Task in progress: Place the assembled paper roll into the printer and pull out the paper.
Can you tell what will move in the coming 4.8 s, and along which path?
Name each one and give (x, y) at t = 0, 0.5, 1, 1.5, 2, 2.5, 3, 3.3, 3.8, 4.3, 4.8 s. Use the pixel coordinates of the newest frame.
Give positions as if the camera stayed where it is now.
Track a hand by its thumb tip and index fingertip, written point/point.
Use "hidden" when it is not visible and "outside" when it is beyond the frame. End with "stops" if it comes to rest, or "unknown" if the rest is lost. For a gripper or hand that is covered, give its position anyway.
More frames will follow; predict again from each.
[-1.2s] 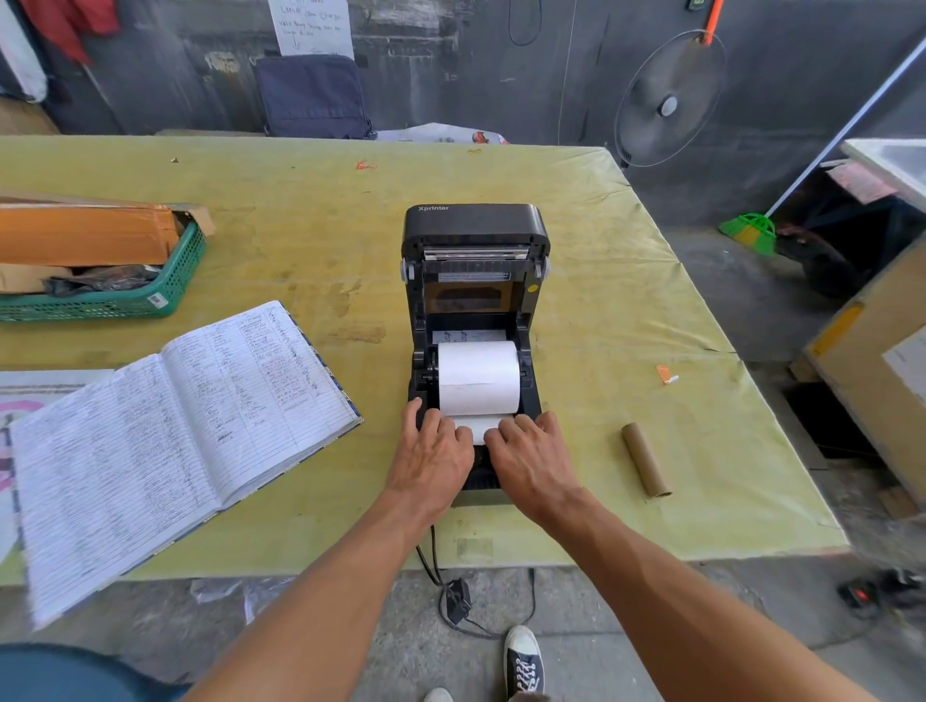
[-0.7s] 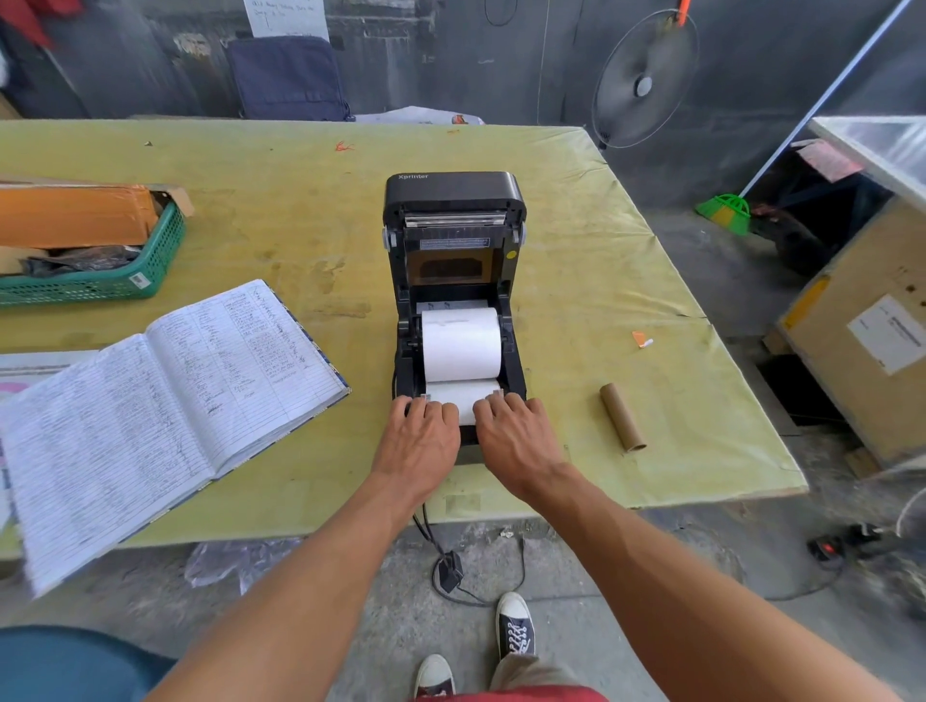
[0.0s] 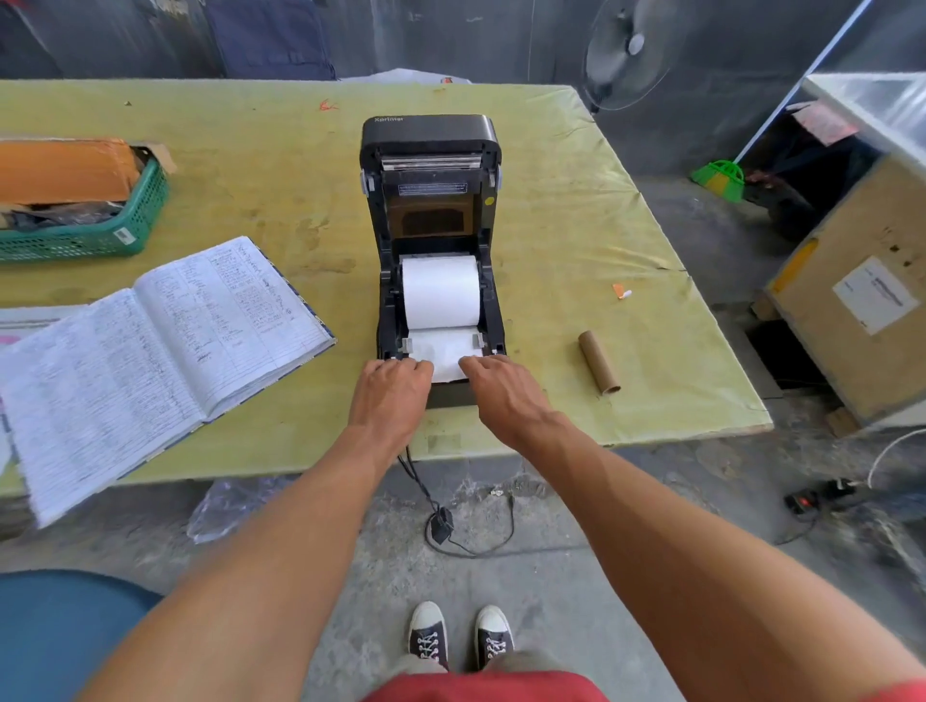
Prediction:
white paper strip of the roll: (444, 353) (444, 352) (446, 358) (446, 360) (446, 363) (446, 365) (448, 373) (450, 379) (449, 376) (450, 377) (452, 387)
left hand: (406, 377)/(420, 387) (410, 382)/(420, 377) (422, 393)/(429, 387) (415, 386)/(434, 348) (423, 390)/(434, 350) (423, 400)/(440, 360) (426, 413)/(442, 377) (437, 430)/(441, 389) (422, 386)/(422, 366) (419, 392)/(425, 377) (393, 259)/(400, 268)
right hand: (497, 386)/(471, 379) (496, 373)/(481, 373) (501, 387)/(477, 380) (485, 395)/(471, 366) (485, 388)/(467, 356) (474, 397)/(463, 368) (477, 415)/(458, 379) (482, 386)/(467, 365) (472, 380)/(471, 363) (470, 388)/(475, 368) (489, 286)/(500, 309)

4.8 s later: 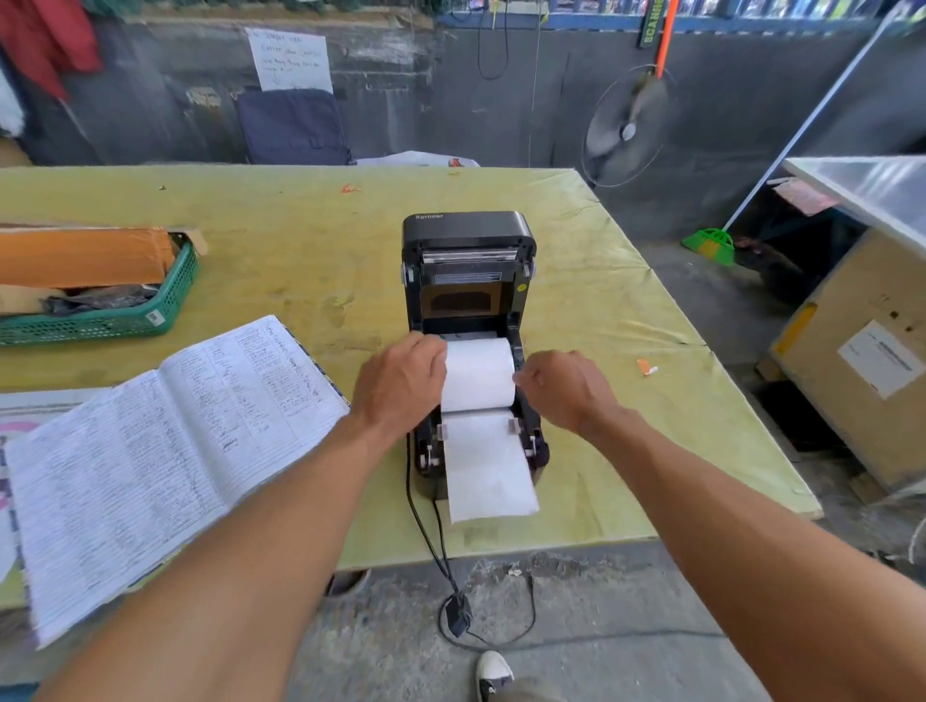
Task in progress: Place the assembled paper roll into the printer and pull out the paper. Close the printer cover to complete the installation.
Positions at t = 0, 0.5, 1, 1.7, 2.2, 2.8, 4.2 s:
black printer cover: (467, 265) (470, 254) (470, 261) (482, 352) (480, 387) stops
left hand: (437, 347)/(442, 354) (422, 211)/(419, 252) (427, 234)/(420, 272) (438, 367)/(423, 393) (428, 422)/(424, 454) (432, 439)/(419, 473) (434, 438)/(408, 443)
right hand: (529, 370)/(540, 394) (523, 198)/(536, 233) (513, 225)/(526, 260) (534, 365)/(539, 370) (540, 410)/(547, 445) (536, 426)/(551, 462) (534, 424)/(542, 456)

